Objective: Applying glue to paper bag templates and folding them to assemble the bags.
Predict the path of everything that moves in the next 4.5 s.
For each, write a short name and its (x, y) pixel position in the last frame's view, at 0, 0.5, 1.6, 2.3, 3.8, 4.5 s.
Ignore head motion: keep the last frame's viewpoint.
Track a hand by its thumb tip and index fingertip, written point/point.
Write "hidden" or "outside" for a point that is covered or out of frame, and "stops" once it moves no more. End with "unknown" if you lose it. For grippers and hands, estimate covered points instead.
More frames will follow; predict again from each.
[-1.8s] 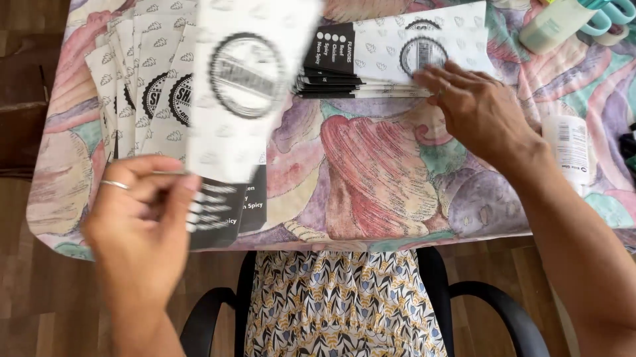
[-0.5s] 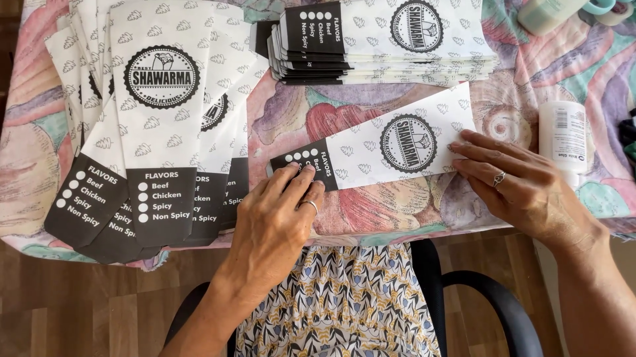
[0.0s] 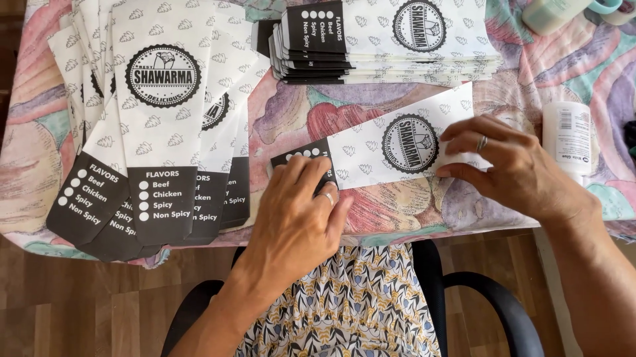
shawarma paper bag: (380, 151) (381, 152) (375, 152) (384, 151) (398, 152) (388, 158)
white glue bottle with red tip: (567, 142) (567, 142) (567, 142) (567, 142) (582, 166) (518, 169)
left hand: (344, 196)/(328, 191) (349, 181)/(329, 142) (297, 192)/(275, 168) (337, 200)/(339, 177) (335, 171)/(333, 176) (332, 157)/(329, 159)
right hand: (441, 175)/(443, 156) (452, 173)/(426, 99) (436, 159)/(454, 85) (448, 158)/(478, 80) (573, 179)/(612, 159) (508, 185)/(541, 162)

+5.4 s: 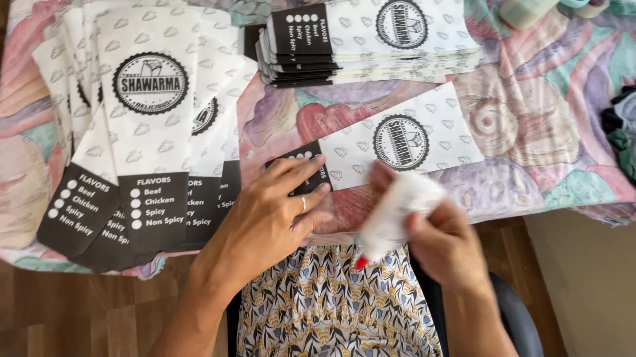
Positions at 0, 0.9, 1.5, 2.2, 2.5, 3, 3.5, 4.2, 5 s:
shawarma paper bag: (376, 149) (369, 27) stops
shawarma paper bag: (152, 129) (188, 111) (373, 134) (373, 131) (372, 136) (373, 137) (367, 133) (367, 138) (371, 143)
white glue bottle with red tip: (399, 215) (550, 127) (536, 121) (581, 133) (586, 132) (525, 137) (501, 140) (511, 102) (540, 100)
left hand: (325, 213)/(326, 187) (138, 168)/(100, 154) (309, 181)/(323, 156) (310, 174)/(317, 166) (327, 178)/(318, 168) (313, 142)/(302, 138) (311, 135)/(300, 137) (324, 170)/(322, 160) (327, 186)/(324, 175)
right hand: (415, 216)/(388, 173) (421, 66)/(401, 31) (525, 121)/(544, 91) (613, 141)/(635, 105) (618, 135)/outside (522, 155)/(565, 142) (501, 156)/(542, 142) (521, 110)/(535, 96) (445, 163)/(444, 155)

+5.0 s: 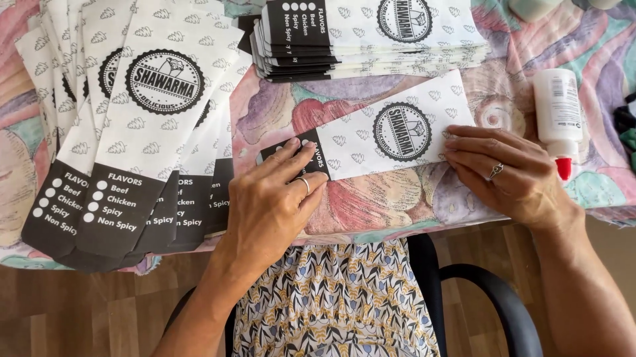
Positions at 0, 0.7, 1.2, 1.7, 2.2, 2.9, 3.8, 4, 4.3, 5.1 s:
shawarma paper bag: (370, 141) (369, 136) (364, 135) (385, 143) (373, 77) (369, 18) stops
shawarma paper bag: (147, 127) (147, 127) (147, 127) (147, 127) (171, 114) (376, 148) (373, 146) (374, 146) (373, 143) (377, 151)
white glue bottle with red tip: (558, 117) (558, 117) (558, 117) (558, 117) (558, 117) (571, 133) (577, 146) (553, 150) (432, 171) (555, 127)
left hand: (324, 185)/(321, 174) (318, 192)/(316, 170) (355, 160)/(312, 112) (369, 242)/(349, 158) (126, 164)/(91, 141) (330, 192)/(324, 174) (321, 150)/(314, 148) (320, 151)/(312, 152) (317, 148)/(319, 147) (335, 189)/(325, 189)
right hand: (447, 163)/(446, 154) (441, 151)/(424, 71) (437, 154)/(419, 73) (476, 127)/(457, 44) (436, 87)/(407, 93) (559, 125)/(576, 103) (579, 151)/(608, 142) (552, 165)/(600, 145) (441, 184)/(465, 163) (568, 109)/(604, 88)

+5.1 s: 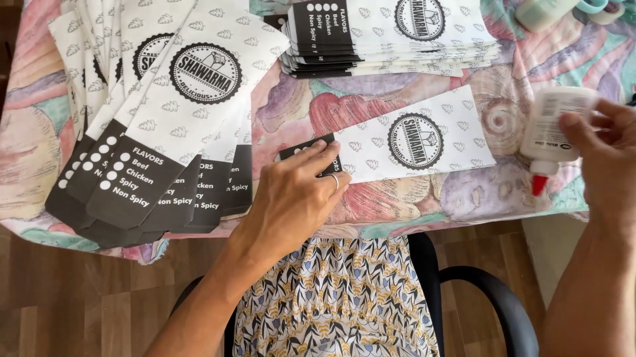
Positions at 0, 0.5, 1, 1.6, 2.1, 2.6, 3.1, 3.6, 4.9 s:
shawarma paper bag: (388, 147) (383, 144) (383, 143) (382, 147) (384, 149) (381, 19) (385, 30) stops
shawarma paper bag: (179, 109) (179, 109) (179, 109) (179, 109) (179, 109) (359, 198) (384, 150) (389, 147) (385, 145)
white glue bottle with red tip: (555, 132) (553, 119) (553, 119) (553, 119) (553, 119) (553, 119) (553, 119) (559, 137) (459, 167)
left hand: (347, 182)/(336, 182) (343, 181)/(338, 179) (342, 194)/(343, 175) (410, 157)/(385, 113) (379, 211)/(336, 135) (335, 213)/(324, 199) (173, 118)/(161, 99) (345, 190)/(345, 169) (335, 149)/(330, 146)
right hand: (567, 116)/(600, 97) (461, 167)/(459, 161) (458, 162)/(456, 137) (464, 167)/(447, 89) (479, 169)/(466, 83) (430, 54)/(408, 12) (441, 168)/(430, 151) (552, 139)/(564, 128) (447, 184)/(467, 167)

